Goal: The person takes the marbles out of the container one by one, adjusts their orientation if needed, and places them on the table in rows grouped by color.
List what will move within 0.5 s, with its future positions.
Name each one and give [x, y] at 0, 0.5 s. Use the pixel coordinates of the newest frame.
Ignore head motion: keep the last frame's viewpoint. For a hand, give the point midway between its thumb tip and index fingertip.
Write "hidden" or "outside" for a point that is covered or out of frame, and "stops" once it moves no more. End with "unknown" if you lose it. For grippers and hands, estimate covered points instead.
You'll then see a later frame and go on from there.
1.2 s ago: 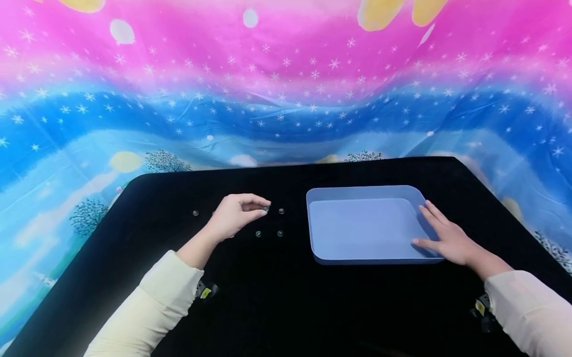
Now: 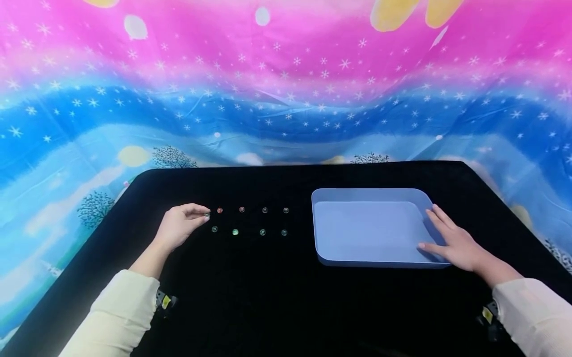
small dark glass marble: [206, 215] [193, 226]
left hand: [211, 215] [196, 225]

